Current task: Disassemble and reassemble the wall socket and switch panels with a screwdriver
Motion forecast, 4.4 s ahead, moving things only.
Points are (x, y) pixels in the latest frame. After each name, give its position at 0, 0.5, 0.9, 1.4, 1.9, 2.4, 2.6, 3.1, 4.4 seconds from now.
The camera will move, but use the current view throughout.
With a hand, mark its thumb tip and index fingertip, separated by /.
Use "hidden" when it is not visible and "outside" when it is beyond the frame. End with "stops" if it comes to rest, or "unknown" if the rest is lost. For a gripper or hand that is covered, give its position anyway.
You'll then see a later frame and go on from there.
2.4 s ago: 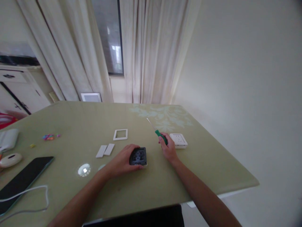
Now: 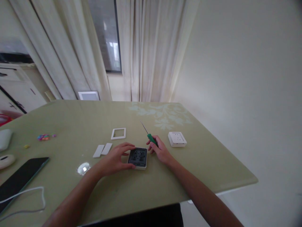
green-handled screwdriver: (151, 137) (152, 138) (154, 136) (156, 135) (158, 133) stops
small metal screw: hidden hidden hidden hidden hidden hidden (126, 134) (136, 150) (136, 155)
left hand: (135, 166)/(137, 149) (134, 167)/(137, 153) (133, 168)/(137, 149) (138, 163)/(138, 145) (113, 137)/(114, 136) (115, 133)/(116, 135) (124, 135)/(124, 136) (134, 149)/(136, 150) (134, 154)/(136, 157)
right hand: (150, 142)/(149, 140) (150, 141)/(150, 140) (153, 139)/(152, 138) (154, 138)/(154, 137) (158, 136)/(156, 137) stops

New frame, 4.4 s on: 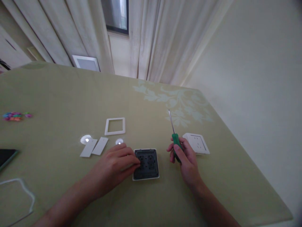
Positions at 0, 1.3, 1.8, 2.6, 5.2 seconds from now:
green-handled screwdriver: (176, 139) (180, 134) (158, 140) (153, 140) (176, 169)
left hand: (137, 162)/(140, 166) (141, 174)/(144, 148) (140, 178)/(146, 152) (140, 179)/(146, 151) unknown
right hand: (175, 143)/(172, 140) (183, 139)/(195, 128) (147, 140)/(155, 131) (143, 142)/(151, 132) (153, 183)/(144, 175)

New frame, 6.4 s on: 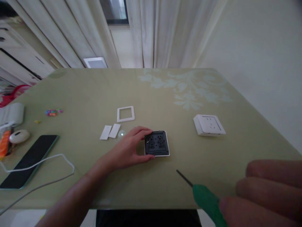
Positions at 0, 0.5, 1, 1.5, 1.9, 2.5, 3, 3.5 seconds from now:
green-handled screwdriver: hidden (165, 124) (162, 118) (161, 118) (159, 121) (156, 132) (159, 121) (158, 115)

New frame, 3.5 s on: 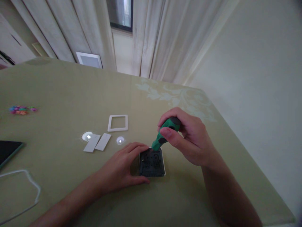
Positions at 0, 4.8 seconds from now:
green-handled screwdriver: (161, 137) (153, 153)
right hand: (158, 131)/(160, 129) (154, 165)/(139, 138)

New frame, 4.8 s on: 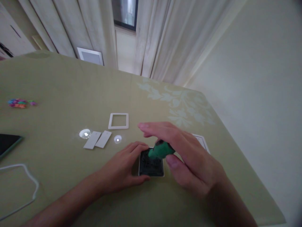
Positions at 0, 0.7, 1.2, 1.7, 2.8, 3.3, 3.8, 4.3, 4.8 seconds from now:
green-handled screwdriver: (158, 151) (160, 150) (157, 151) (162, 155) (160, 147) (157, 144) (157, 146) (155, 150) (151, 148)
right hand: (159, 162)/(144, 136) (165, 158)/(143, 139) (158, 159)/(145, 141) (155, 160)/(155, 146) (160, 149)/(164, 137) (163, 150)/(158, 136) (161, 150)/(153, 134) (154, 151)/(158, 136) (158, 154)/(149, 138)

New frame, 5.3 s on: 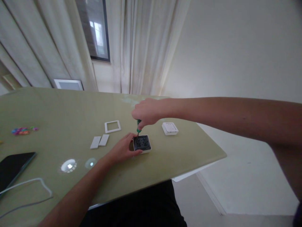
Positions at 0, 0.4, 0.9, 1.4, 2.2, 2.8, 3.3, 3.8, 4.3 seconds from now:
green-handled screwdriver: (139, 127) (140, 130) (142, 128) (147, 130) (149, 126) stops
white rectangular switch rocker: (104, 140) (104, 140) (104, 140) (104, 140) (104, 140) (112, 142) (115, 139) stops
left hand: (141, 151)/(139, 138) (141, 151)/(139, 138) (141, 150)/(138, 138) (141, 151)/(137, 139) (109, 146)/(108, 139) (113, 127)/(114, 130) (119, 128)/(119, 129) (138, 129)/(138, 131) (146, 137)/(147, 139)
right hand: (140, 128)/(139, 121) (135, 127)/(140, 122) (141, 130)/(142, 125) (148, 130)/(154, 128) (149, 128)/(149, 130) stops

